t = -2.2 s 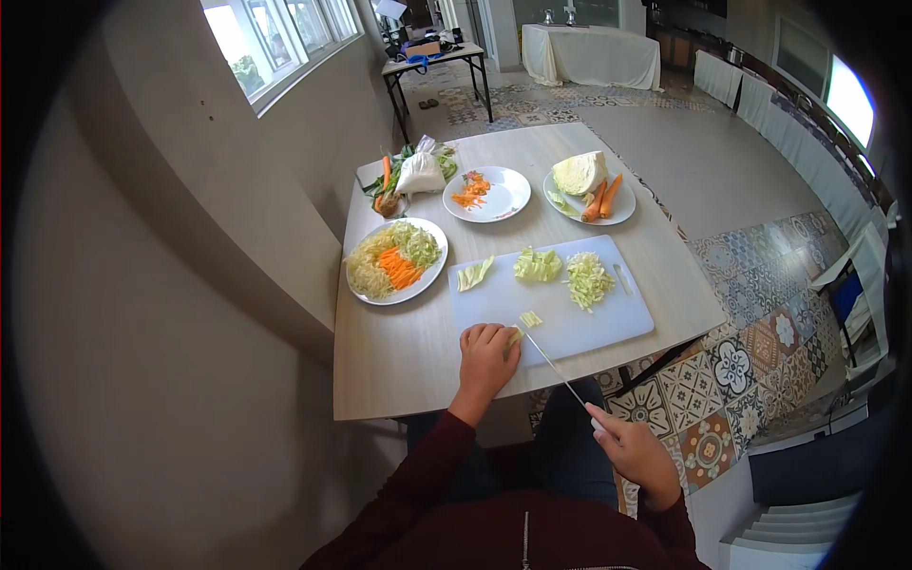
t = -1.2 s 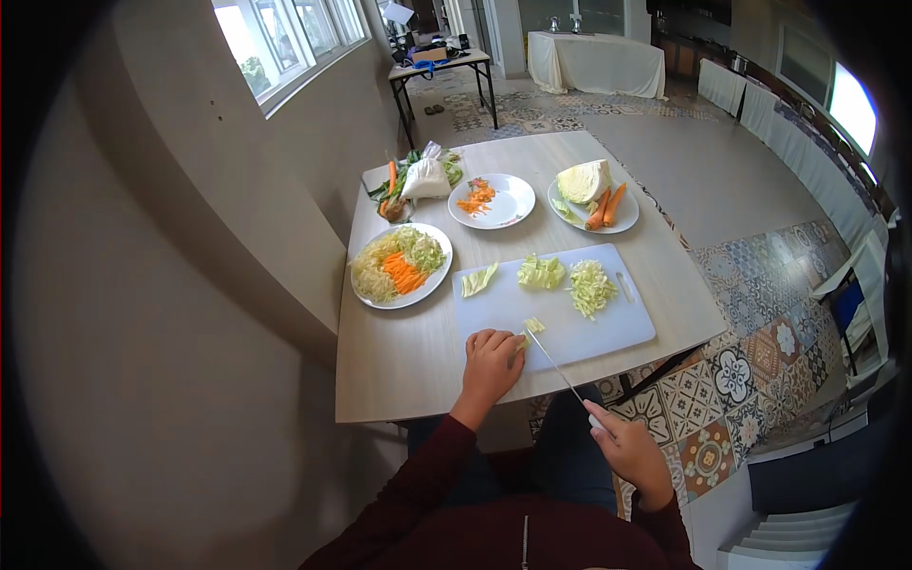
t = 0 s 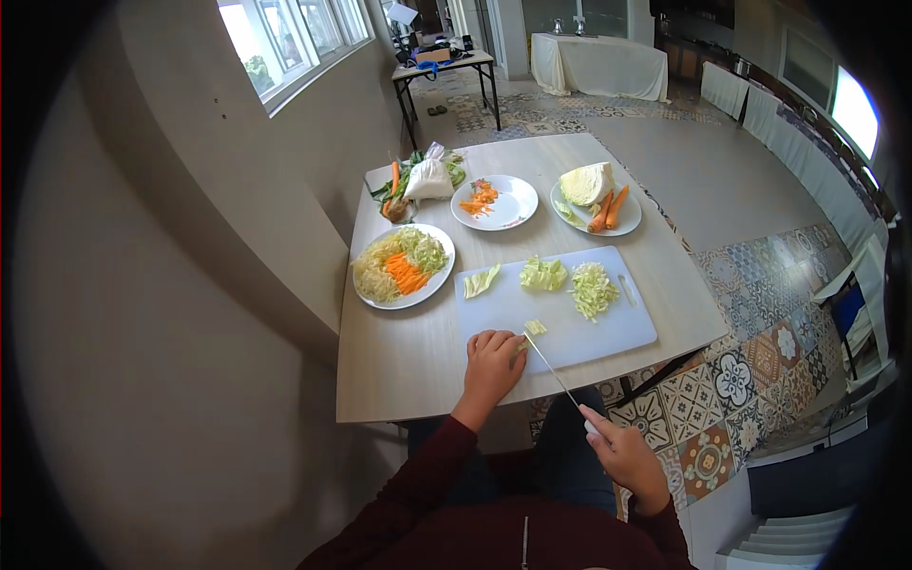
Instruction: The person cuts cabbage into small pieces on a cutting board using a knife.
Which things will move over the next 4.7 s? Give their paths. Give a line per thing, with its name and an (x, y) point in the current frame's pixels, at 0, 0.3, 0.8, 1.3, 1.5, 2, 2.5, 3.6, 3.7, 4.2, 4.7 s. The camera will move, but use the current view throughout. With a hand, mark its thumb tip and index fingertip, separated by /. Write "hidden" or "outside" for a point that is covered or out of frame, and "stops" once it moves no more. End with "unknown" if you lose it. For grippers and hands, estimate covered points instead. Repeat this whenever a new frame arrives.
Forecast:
white-handled kitchen knife: (561, 385) (561, 386) (558, 388) (553, 377) (543, 361) (539, 360) (547, 363) (561, 367) (562, 369) (584, 391) (597, 383)
left hand: (522, 353)/(522, 340) (522, 353)/(522, 341) (522, 353)/(520, 340) (522, 352)/(521, 340) (522, 352)/(520, 342) (519, 352)/(516, 341) (519, 353)/(516, 339) (543, 334)/(543, 336) (538, 325)/(542, 325) (540, 322)/(544, 319) (515, 344)/(510, 332)
right hand: (592, 436)/(584, 405) (592, 437)/(583, 405) (585, 442)/(579, 413) (582, 427)/(576, 399) (572, 409)/(565, 382) (568, 409)/(563, 382) (572, 414)/(575, 381) (580, 413)/(584, 381) (584, 419)/(588, 387) (620, 451)/(623, 418) (620, 433)/(620, 405)

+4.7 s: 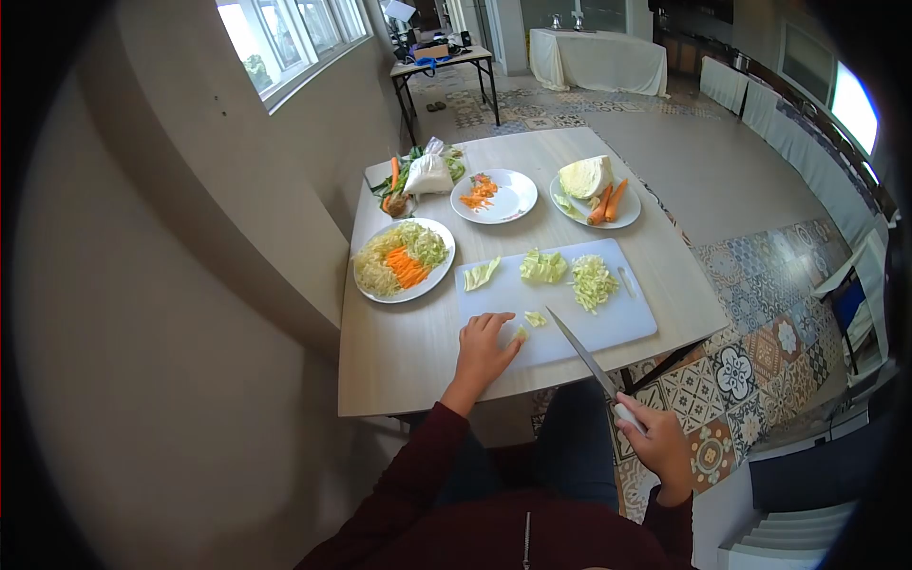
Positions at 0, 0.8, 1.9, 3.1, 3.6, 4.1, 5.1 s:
white-handled kitchen knife: (598, 373) (582, 357) (589, 346) (561, 369) (575, 358) (564, 360) (564, 369)
small bunch of cabbage slices: (536, 319) (555, 307) (584, 295) hidden hidden hidden hidden
left hand: (516, 336)/(511, 324) (509, 345)/(508, 335) (513, 343)/(512, 332) (523, 339)/(526, 327) stops
right hand: (622, 424)/(621, 395) (603, 404)/(603, 381) (612, 401)/(608, 373) (585, 419)/(581, 389) (597, 414)/(594, 386) (589, 415)/(585, 387) (588, 413)/(579, 389)

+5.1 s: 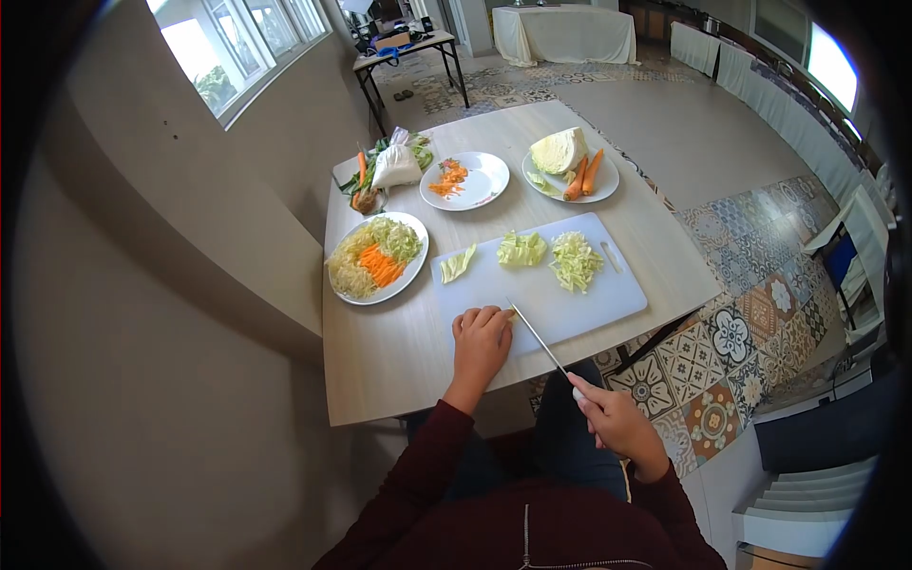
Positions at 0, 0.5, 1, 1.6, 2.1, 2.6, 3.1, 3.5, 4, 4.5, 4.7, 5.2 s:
white-handled kitchen knife: (551, 358) (535, 343) (552, 363) (547, 355) (552, 359) (552, 356) (549, 360) (543, 350) (532, 337) (549, 366) (552, 368) (547, 358)
right hand: (580, 402)/(570, 376) (557, 382)/(549, 357) (583, 408)/(573, 382) (575, 400)/(566, 375) (582, 404)/(573, 378) (583, 406)/(573, 379) (579, 406)/(568, 380) (577, 397)/(564, 374) (559, 383)/(549, 361) (577, 414)/(569, 389) (584, 418)/(574, 392) (579, 404)/(568, 375)

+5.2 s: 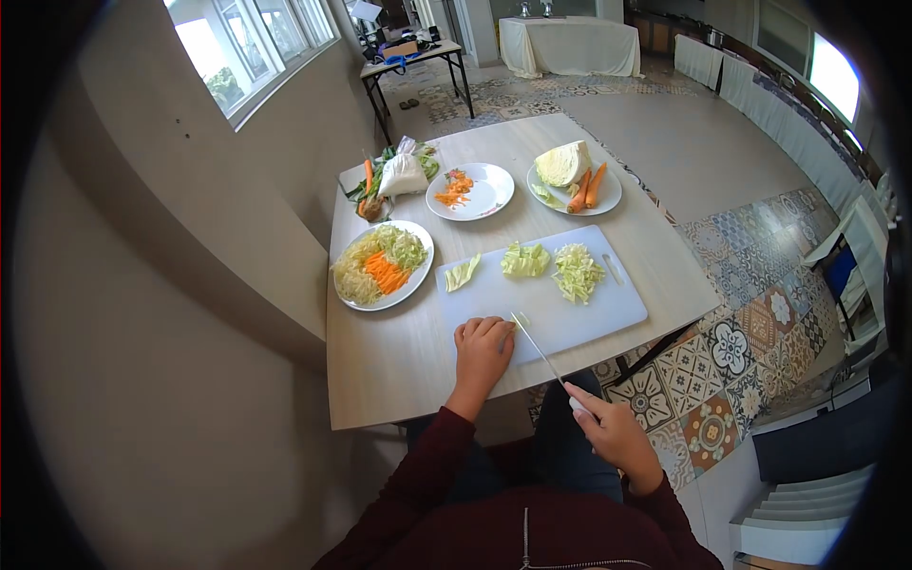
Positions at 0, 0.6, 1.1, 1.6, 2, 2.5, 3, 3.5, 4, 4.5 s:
white-handled kitchen knife: (549, 366) (544, 368) (551, 376) (533, 346) (543, 367) stops
right hand: (579, 411)/(570, 383) (570, 417)/(559, 390) (579, 427)/(570, 402) (557, 391)/(548, 369) (569, 414)/(560, 389) (576, 423)/(567, 400) (572, 412)/(566, 383) (568, 414)/(559, 386) stops

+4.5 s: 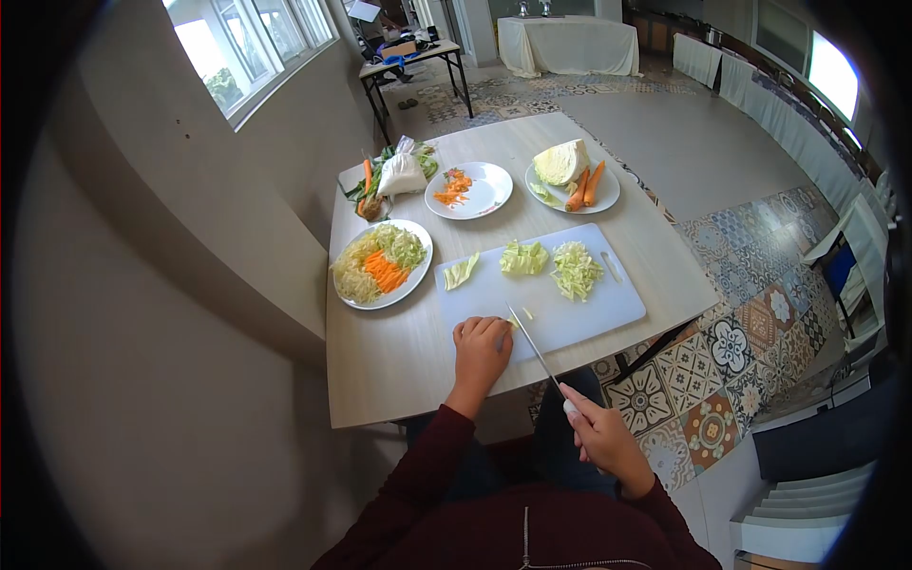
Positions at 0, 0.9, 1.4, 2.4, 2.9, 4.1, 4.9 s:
right hand: (572, 416)/(563, 387) (554, 399)/(549, 375) (575, 426)/(567, 404) (570, 409)/(568, 382) (570, 409)/(565, 382) (568, 417)/(561, 393) (571, 423)/(565, 396)

